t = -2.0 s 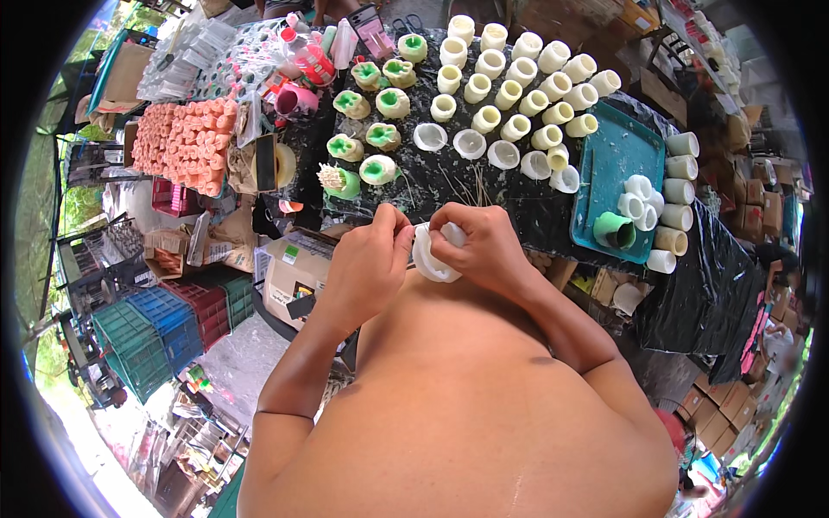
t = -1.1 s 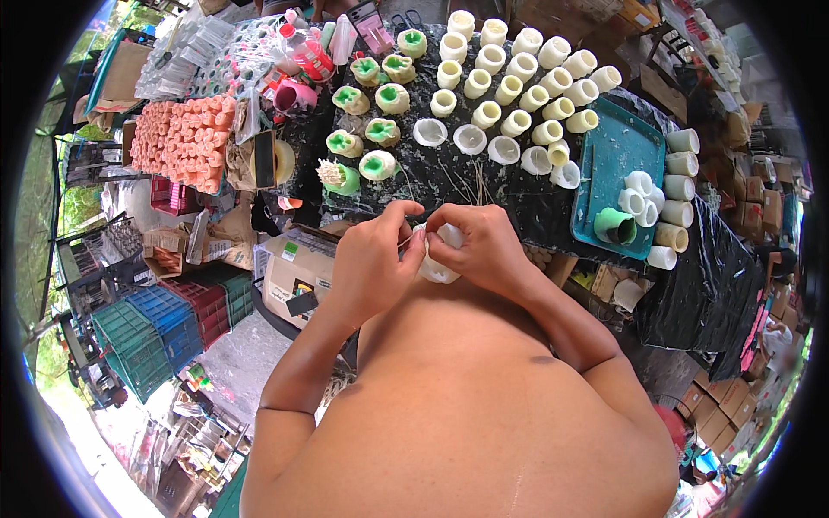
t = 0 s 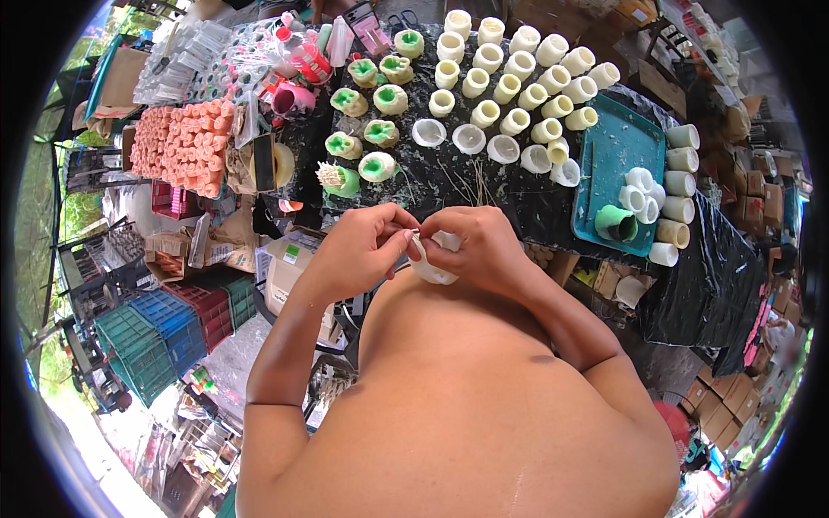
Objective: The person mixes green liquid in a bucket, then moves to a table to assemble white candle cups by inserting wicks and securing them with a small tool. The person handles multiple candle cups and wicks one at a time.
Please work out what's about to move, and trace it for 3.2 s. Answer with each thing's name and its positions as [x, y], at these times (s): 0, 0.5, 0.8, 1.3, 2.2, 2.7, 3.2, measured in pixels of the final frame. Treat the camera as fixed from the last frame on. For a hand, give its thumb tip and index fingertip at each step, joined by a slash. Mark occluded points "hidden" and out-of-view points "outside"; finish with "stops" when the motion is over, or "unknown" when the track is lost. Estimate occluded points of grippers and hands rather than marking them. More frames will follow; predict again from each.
white candle mold cup: [435, 256] [436, 257] [433, 257] [434, 257] [436, 234] [432, 196] [429, 190]
thin metal wick tool: hidden hidden hidden hidden [471, 256] [472, 205] [473, 189]
thin candle wick: [408, 233] [406, 233] [405, 232] [402, 228] [396, 219] [390, 192] [380, 176]
left hand: [408, 234]/[414, 233] [412, 221]/[412, 229] [405, 224]/[405, 228] [403, 240]/[403, 231] [400, 224]/[398, 221] [377, 195]/[377, 191] [367, 174]/[368, 168]
right hand: [426, 248]/[428, 235] [427, 250]/[429, 236] [429, 251]/[430, 236] [429, 250]/[430, 236] [448, 268]/[433, 199] [440, 222]/[478, 195] [474, 189]/[492, 207]

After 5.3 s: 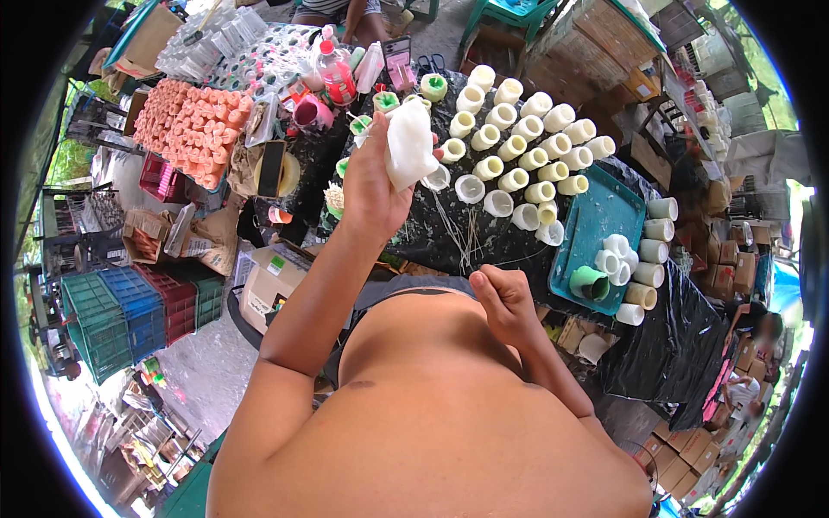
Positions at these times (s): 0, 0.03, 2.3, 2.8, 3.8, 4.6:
white candle mold cup: [409, 145] [410, 145] [418, 208] stops
white candle mold cup: [606, 262] [606, 262] [606, 262] [606, 262] [597, 257] [532, 229]
thin metal wick tool: [464, 268] [463, 268] hidden hidden hidden [574, 239]
left hand: [373, 113]/[405, 110] [373, 114]/[406, 111] [399, 205]/[392, 204] [416, 202]/[397, 189] [515, 246]/[513, 239] [532, 226]/[526, 199]
right hand: [471, 277]/[482, 297] [469, 278]/[478, 296] [750, 449]/[740, 448] [622, 346]/[613, 352] [606, 258]/[605, 259] [578, 255]/[577, 254]

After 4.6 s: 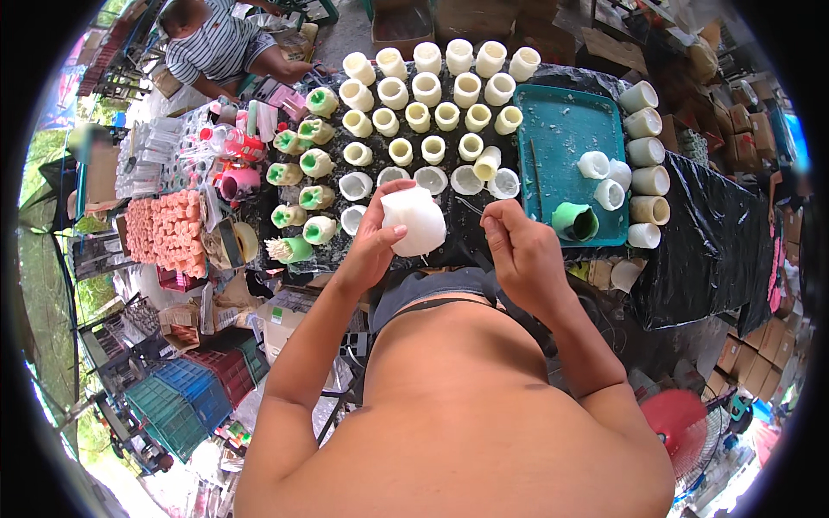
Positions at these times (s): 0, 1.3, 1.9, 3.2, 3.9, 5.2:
white candle mold cup: [413, 221] [267, 309] [238, 348] [335, 327] [388, 311] [337, 310]
thin metal wick tool: [473, 207] [401, 243] [357, 264] [367, 300] hidden hidden
left hand: [406, 220]/[411, 182] [287, 298]/[254, 295] [277, 329]/[238, 321] [356, 304]/[359, 281] [410, 313]/[399, 260] [390, 310]/[374, 249]
right hand: [484, 226]/[485, 223] [424, 246]/[421, 242] [371, 265]/[367, 259] [382, 294]/[380, 296] [428, 287]/[425, 284] [409, 285]/[413, 291]

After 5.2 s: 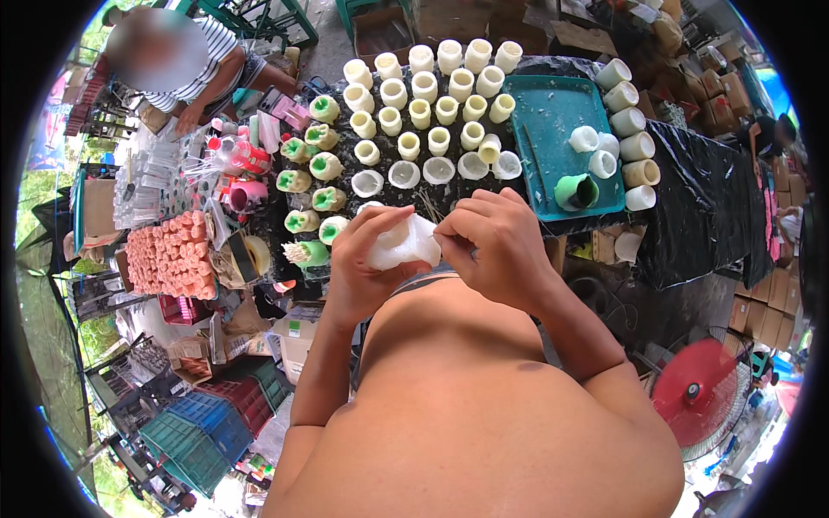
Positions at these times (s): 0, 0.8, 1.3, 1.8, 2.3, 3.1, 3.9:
white candle mold cup: [404, 243] [391, 235] [396, 231] [396, 228] [393, 234] [380, 250] [381, 254]
thin metal wick tool: hidden hidden hidden [434, 218] [422, 228] [403, 243] hidden
left hand: [434, 270]/[416, 207] [417, 258]/[398, 203] [428, 258]/[403, 198] [419, 254]/[395, 195] [423, 257]/[396, 201] [412, 265]/[384, 218] [407, 268]/[381, 227]
right hand: [452, 240]/[458, 243] [437, 234]/[439, 230] [435, 234]/[436, 229] [449, 228]/[449, 223] [434, 238]/[434, 233] [416, 243]/[420, 240] [410, 247]/[412, 243]

